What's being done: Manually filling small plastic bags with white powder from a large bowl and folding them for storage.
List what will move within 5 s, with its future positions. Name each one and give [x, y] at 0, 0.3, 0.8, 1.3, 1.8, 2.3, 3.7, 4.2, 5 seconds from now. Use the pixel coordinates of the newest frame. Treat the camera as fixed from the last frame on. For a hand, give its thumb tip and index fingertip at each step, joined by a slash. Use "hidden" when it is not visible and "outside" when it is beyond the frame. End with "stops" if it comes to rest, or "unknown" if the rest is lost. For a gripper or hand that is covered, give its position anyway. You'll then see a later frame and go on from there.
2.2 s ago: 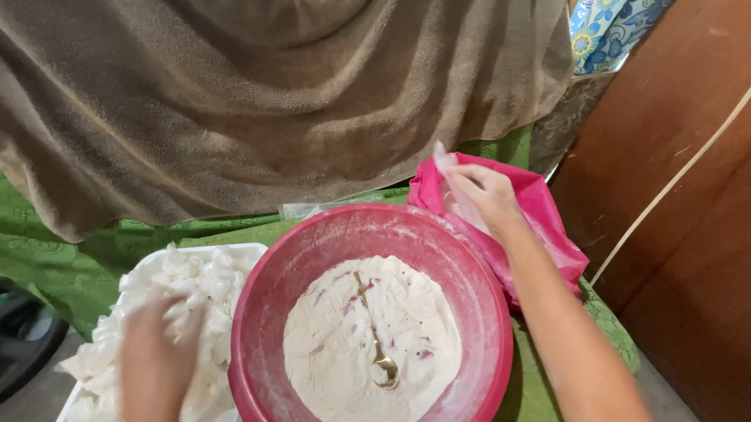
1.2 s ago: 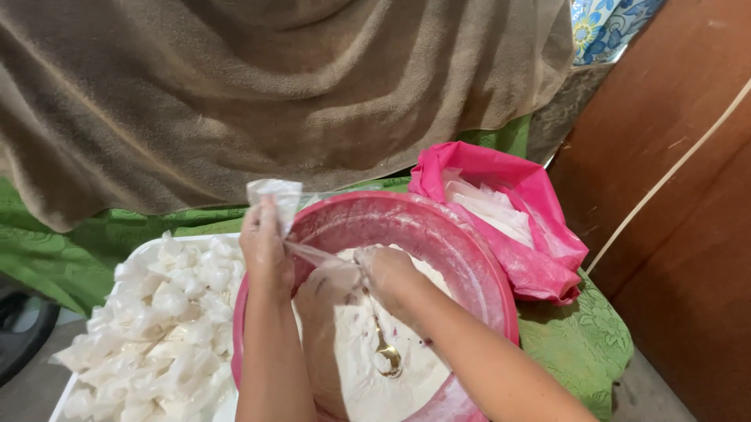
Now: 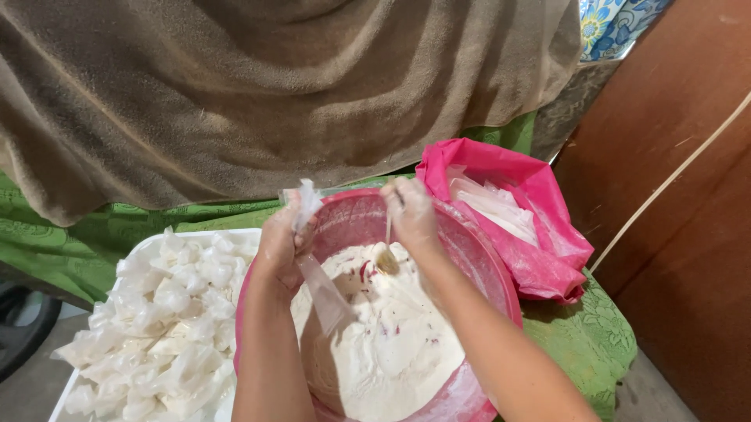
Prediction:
gold metal spoon: [388, 238] [368, 238] [368, 237] [405, 193] [403, 196] [394, 206] [380, 239] [380, 220] [395, 313]
small clear plastic bag: [310, 252] [316, 265] [309, 264] [311, 265] [314, 265] [317, 279] [350, 269] [286, 307] [343, 235]
left hand: [296, 192]/[313, 221] [312, 194]/[322, 228] [315, 207]/[324, 229] [322, 219]/[328, 245] [324, 216]/[332, 245] [331, 221]/[338, 247] [361, 264]/[355, 262] [349, 255]/[343, 253] [336, 193]/[335, 192]
right hand: [383, 192]/[383, 194] [382, 213]/[381, 221] [396, 196]/[386, 204] [459, 167]/[447, 170] [454, 166]/[443, 171] [439, 170]/[428, 176] [377, 202]/[383, 203] [395, 186]/[390, 190] [355, 221]/[359, 215]

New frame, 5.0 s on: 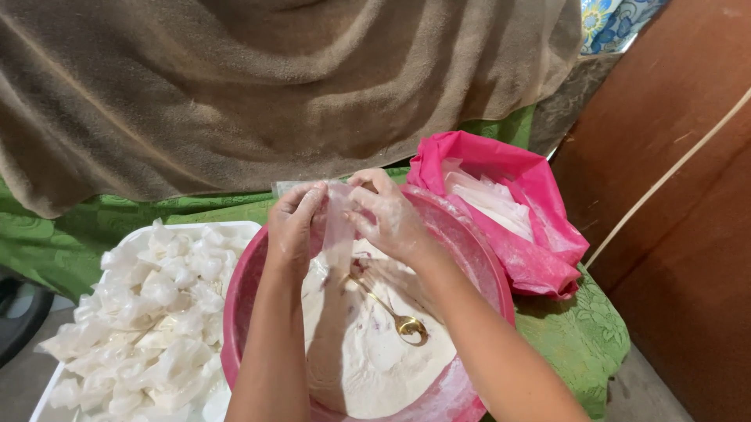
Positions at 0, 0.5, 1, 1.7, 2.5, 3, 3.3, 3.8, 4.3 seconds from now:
small clear plastic bag: [336, 229] [361, 220] [350, 216] [343, 209] [338, 211] [357, 199] [348, 212] [340, 211] [203, 204]
left hand: [328, 186]/[328, 185] [352, 233]/[354, 236] [356, 245]/[344, 237] [328, 221]/[328, 198] [346, 207]/[346, 199] [365, 208]/[363, 206] [342, 200]/[352, 210] [337, 194]/[340, 203] [184, 196]/[182, 198]
right hand: [348, 215]/[352, 208] [395, 200]/[391, 180] [366, 209]/[363, 203] [357, 232]/[348, 232] [346, 227]/[344, 215] [369, 201]/[360, 200] [357, 214]/[352, 200] [343, 207]/[343, 207] [454, 179]/[456, 177]

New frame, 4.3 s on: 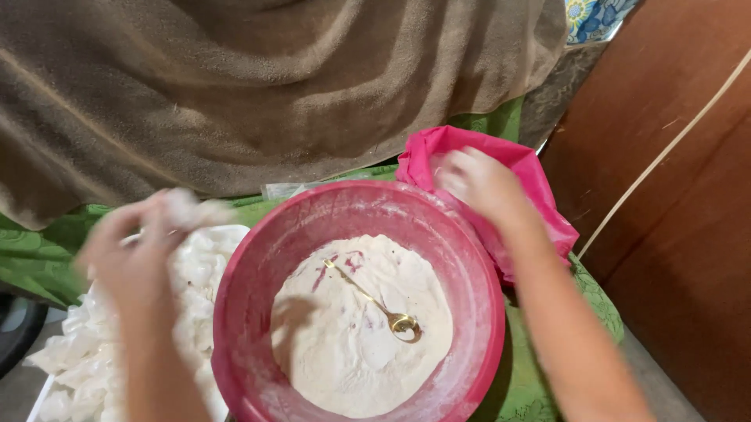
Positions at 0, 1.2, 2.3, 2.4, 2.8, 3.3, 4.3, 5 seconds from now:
gold metal spoon: [378, 305] [378, 305] [378, 305] [378, 305] [378, 305] [378, 305] [411, 254] [413, 259]
small clear plastic bag: hidden [382, 186] [337, 226] [338, 228] [355, 218] [311, 221] [310, 221] [384, 260]
left hand: [168, 205]/[166, 207] [322, 187]/[358, 211] [333, 217]/[331, 215] [332, 211]/[319, 208] [361, 219]/[353, 208] [279, 193]/[280, 189] [289, 184]/[286, 182] [384, 248]/[384, 238]
right hand: [441, 176]/[443, 174] [353, 216]/[358, 216] [365, 216]/[362, 206] [363, 217]/[360, 212] [351, 206]/[351, 213] [355, 270]/[358, 264] [395, 237]/[396, 236] [430, 219]/[426, 233]

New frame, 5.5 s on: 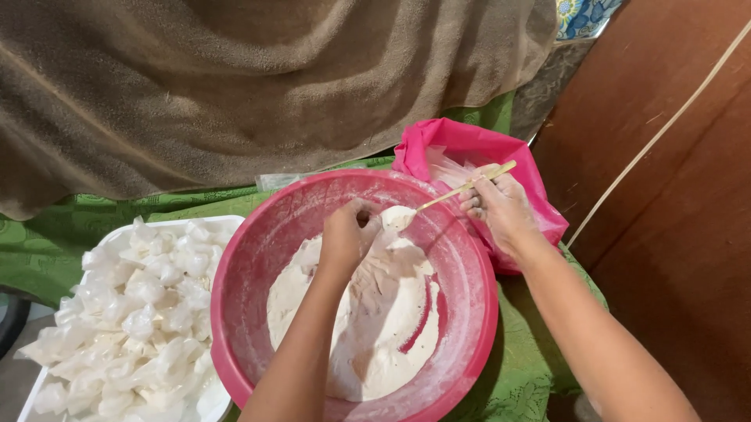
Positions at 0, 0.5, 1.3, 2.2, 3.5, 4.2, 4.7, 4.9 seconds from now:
gold metal spoon: [442, 198] [385, 202] [364, 286] stops
small clear plastic bag: [378, 240] [371, 234] [332, 227] [347, 237] [351, 199] [356, 198] [375, 199] [358, 214]
left hand: [378, 222]/[379, 211] [370, 212]/[366, 205] [335, 212]/[328, 198] [345, 235]/[339, 240] [380, 234]/[375, 211] [374, 213]/[369, 222] [373, 213]/[369, 224] [336, 237]/[331, 221]
right hand: [475, 178]/[470, 182] [380, 184]/[386, 183] [353, 235]/[356, 205] [365, 231]/[340, 211] [366, 192]/[376, 192] [375, 203]/[380, 164] [402, 187]/[392, 177] [391, 202]/[389, 199]

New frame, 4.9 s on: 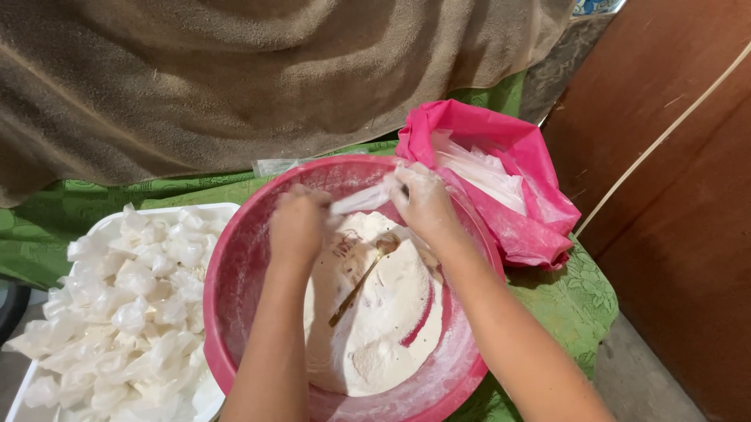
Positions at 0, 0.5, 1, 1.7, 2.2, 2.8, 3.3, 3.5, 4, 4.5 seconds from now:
small clear plastic bag: [359, 202] [355, 204] [348, 197] [371, 205] [141, 327] [157, 335] [171, 341] stops
small clear plastic bag: hidden hidden hidden hidden hidden [434, 138] [336, 212] [335, 217] [314, 218] [343, 207]
left hand: [336, 226]/[331, 208] [341, 196]/[349, 176] [343, 187]/[338, 176] [363, 180]/[369, 189] [143, 301]/[126, 327] [195, 286]/[181, 286] [323, 202]/[325, 198] [313, 204]/[314, 204] [304, 202]/[300, 200] [320, 232]/[321, 230]
right hand: [393, 190]/[391, 187] [367, 246]/[361, 239] [347, 224]/[350, 199] [373, 189]/[373, 181] [468, 177]/[463, 170] [433, 155]/[428, 149] [343, 205]/[334, 185] [355, 213]/[355, 208] [319, 225]/[328, 204] [371, 185]/[362, 160]

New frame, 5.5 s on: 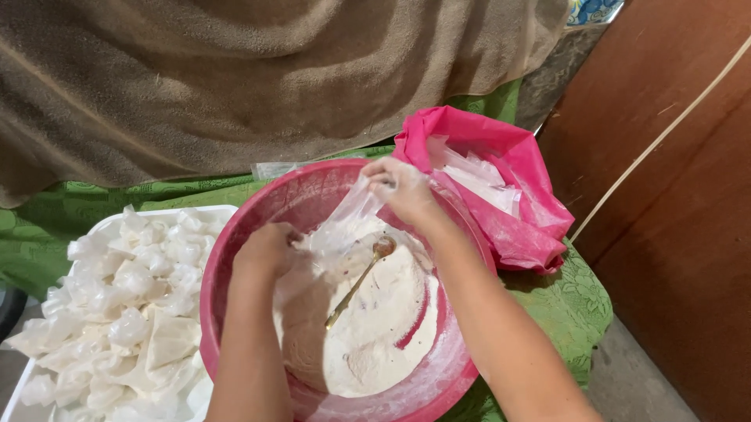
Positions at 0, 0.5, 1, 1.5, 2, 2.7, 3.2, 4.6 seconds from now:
gold metal spoon: [361, 278] [361, 278] [361, 278] [361, 278] [361, 278] [361, 278] [361, 278] [391, 206]
small clear plastic bag: [340, 225] [336, 234] [338, 227] [347, 224] [340, 214] [338, 194] [344, 217] [283, 203]
left hand: [300, 255]/[305, 243] [339, 203]/[325, 205] [334, 220]/[322, 207] [350, 225]/[345, 202] [331, 249]/[331, 222] [299, 252]/[303, 241] [346, 266]/[328, 183] [281, 198]/[267, 186]
right hand: [375, 193]/[367, 172] [344, 207]/[351, 198] [350, 212]/[351, 204] [350, 234]/[355, 231] [350, 218]/[340, 196] [354, 195]/[358, 179] [352, 234]/[345, 209] [380, 175]/[390, 186]

